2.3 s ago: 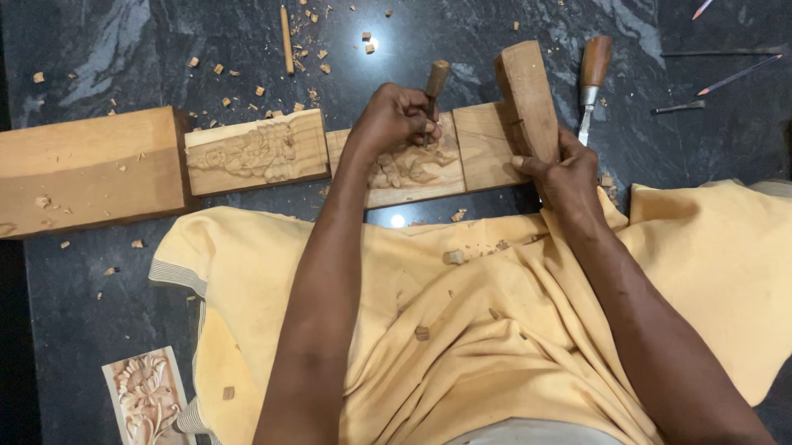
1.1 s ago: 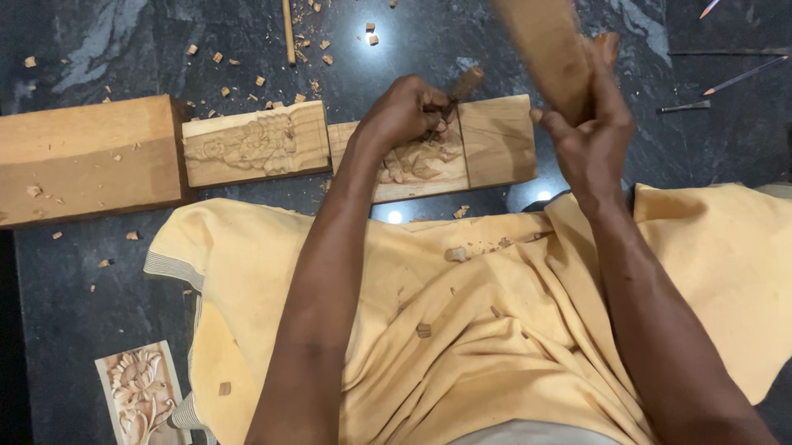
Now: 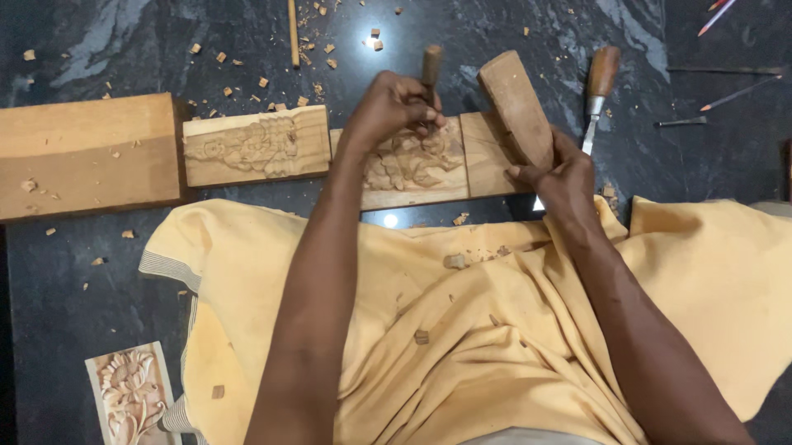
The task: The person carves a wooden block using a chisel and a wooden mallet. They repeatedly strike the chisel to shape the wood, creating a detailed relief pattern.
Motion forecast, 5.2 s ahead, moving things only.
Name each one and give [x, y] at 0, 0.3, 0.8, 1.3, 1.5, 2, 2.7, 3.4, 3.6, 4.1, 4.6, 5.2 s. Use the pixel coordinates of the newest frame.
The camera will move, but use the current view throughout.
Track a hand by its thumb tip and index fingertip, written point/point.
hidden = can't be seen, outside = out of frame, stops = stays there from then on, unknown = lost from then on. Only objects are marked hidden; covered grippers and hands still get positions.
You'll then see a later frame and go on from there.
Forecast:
wooden block mallet: [523, 119] [520, 120] [519, 120] [516, 62] [557, 39] [573, 70] [575, 100] [541, 80] [559, 83] [587, 82] [581, 84] [544, 106]
small carving chisel: [429, 84] [437, 92] [442, 93] [448, 94] [449, 98] [444, 88] [449, 98] [458, 106] [453, 99] [453, 99] [461, 109] [376, 27]
left hand: [433, 108]/[439, 104] [435, 118]/[441, 117] [438, 120]/[443, 119] [442, 124]/[448, 123] [442, 125]/[449, 125] [441, 114]/[448, 111] [441, 125]/[447, 125] [446, 134]/[453, 130] [447, 125]/[454, 124] [446, 130]/[451, 129] [450, 133]/[457, 130] [404, 62]/[405, 54]
right hand: [512, 170]/[538, 125] [510, 172]/[537, 125] [511, 174]/[539, 127] [536, 107]/[558, 33] [532, 93]/[567, 14] [553, 140]/[600, 72] [550, 156]/[578, 110] [545, 143]/[583, 80] [548, 144]/[592, 77] [566, 144]/[617, 80] [559, 144]/[607, 81] [524, 150]/[557, 132]

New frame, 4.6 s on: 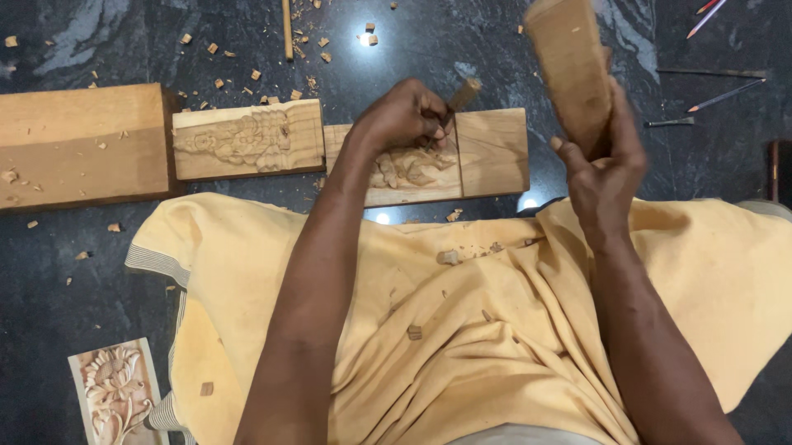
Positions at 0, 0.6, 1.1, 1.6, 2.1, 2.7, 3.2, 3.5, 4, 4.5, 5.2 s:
wooden block mallet: [574, 82] [537, 104] [524, 75] [531, 76] [472, 149] [547, 23] [588, 99] [604, 122] [590, 124] [583, 125] [577, 62]
small carving chisel: [455, 105] [371, 20] [351, 187] [382, 194] [429, 55] [416, 83] [364, 54] [446, 68] [465, 82] [464, 81] [472, 99]
long partly carved wooden plank with a plain end: [428, 157] [428, 157] [428, 157] [434, 161] [462, 85] [447, 88] [428, 136] stops
left hand: [444, 129]/[451, 127] [399, 56]/[400, 48] [363, 191]/[369, 188] [394, 212]/[404, 213] [418, 70]/[418, 71] [399, 107]/[400, 89] [384, 74]/[389, 71] [450, 91]/[453, 87] [456, 106]/[465, 102] [457, 105]/[464, 102] [459, 120]/[466, 115]
right hand: [552, 141]/[600, 79] [517, 148]/[550, 130] [508, 129]/[537, 104] [518, 132]/[547, 99] [458, 199]/[462, 179] [516, 77]/[548, 47] [551, 163]/[564, 132] [559, 180]/[565, 142] [549, 185]/[554, 151] [546, 185]/[556, 152] [544, 133]/[583, 70]

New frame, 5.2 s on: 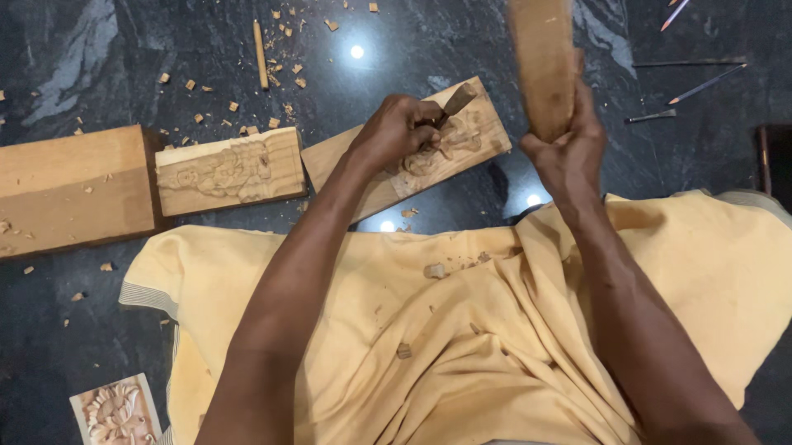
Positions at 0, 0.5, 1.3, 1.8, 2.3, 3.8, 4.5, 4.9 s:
wooden block mallet: [546, 68] [537, 78] [537, 86] [534, 87] [535, 75] [561, 84] [559, 54] [501, 31]
small carving chisel: [448, 111] [449, 111] [417, 90] [428, 99] [433, 99] [412, 98] [423, 96] [425, 96]
left hand: [437, 133]/[444, 128] [437, 131]/[444, 126] [421, 119]/[428, 105] [427, 127]/[433, 120] [428, 129]/[431, 127] [418, 125]/[421, 117] [422, 125]/[426, 120] [423, 126]/[429, 120]
right hand: [522, 139]/[551, 75] [527, 137]/[561, 63] [532, 147]/[568, 80] [531, 147]/[563, 83] [529, 137]/[567, 62] [543, 151]/[577, 85] [540, 124]/[579, 48] [514, 91]/[516, 8]

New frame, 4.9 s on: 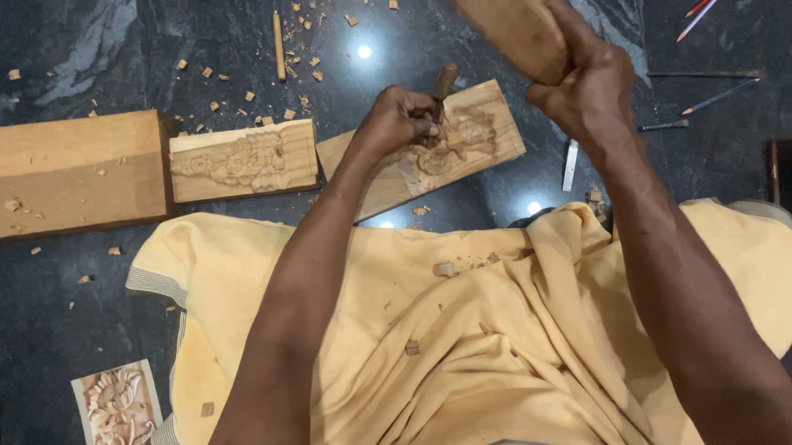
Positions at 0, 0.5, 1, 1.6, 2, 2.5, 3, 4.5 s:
wooden block mallet: [522, 32] [517, 40] [608, 75] [590, 77] [583, 54] [504, 54] [509, 51] [552, 30]
right hand: [531, 94]/[539, 10] [536, 92]/[536, 14] [579, 141]/[626, 73] [569, 141]/[608, 74] [557, 109]/[603, 29] [542, 94]/[539, 17] [535, 97]/[537, 21] [542, 71]/[560, 21]

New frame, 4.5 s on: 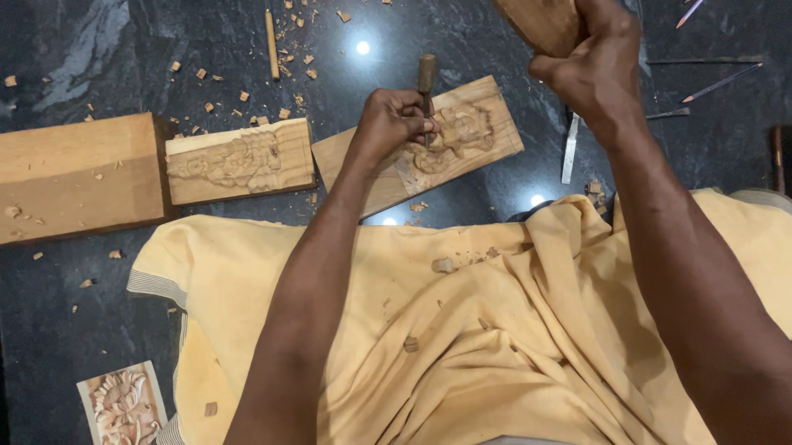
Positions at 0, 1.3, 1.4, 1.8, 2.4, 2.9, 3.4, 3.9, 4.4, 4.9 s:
wooden block mallet: [547, 20] [554, 63] [549, 61] [528, 54] [494, 79] [558, 70] [556, 74] [551, 75] [545, 69] [544, 76]
small carving chisel: [426, 90] [417, 90] [422, 93] [438, 105] [440, 113] [425, 98] [434, 104] [435, 103] [453, 109] [457, 116]
left hand: [433, 120]/[435, 115] [428, 117]/[432, 110] [432, 122]/[434, 115] [434, 126]/[442, 114] [433, 132]/[441, 123] [433, 126]/[437, 120] [435, 128]/[442, 123] [437, 129]/[445, 121] [440, 130]/[451, 122] [442, 136]/[453, 128]
right hand: [538, 62]/[554, 11] [552, 121]/[585, 41] [551, 121]/[583, 42] [535, 109]/[555, 31] [528, 104]/[530, 34] [553, 125]/[590, 45] [550, 127]/[589, 52] [548, 132]/[585, 51] [542, 125]/[579, 45] [538, 139]/[566, 65]

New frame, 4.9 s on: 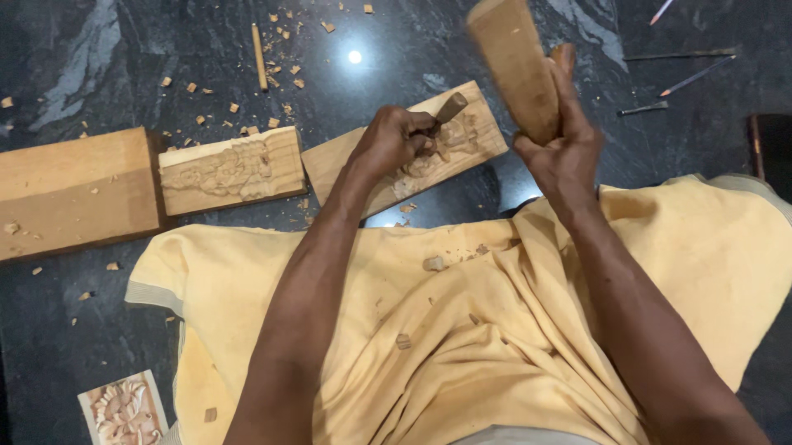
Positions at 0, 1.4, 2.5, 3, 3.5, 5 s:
wooden block mallet: [521, 77] [522, 91] [505, 50] [523, 76] [530, 97] [461, 85]
small carving chisel: [442, 119] [415, 100] [427, 106] [396, 93] [409, 100] [417, 118]
left hand: [428, 138]/[438, 130] [419, 128]/[423, 125] [425, 134]/[429, 131] [408, 122]/[411, 116] [417, 129]/[420, 119] [415, 138]/[424, 130]
right hand: [520, 138]/[541, 65] [519, 148]/[548, 79] [519, 100]/[530, 25] [524, 138]/[554, 66] [520, 158]/[549, 98] [503, 114]/[495, 46]

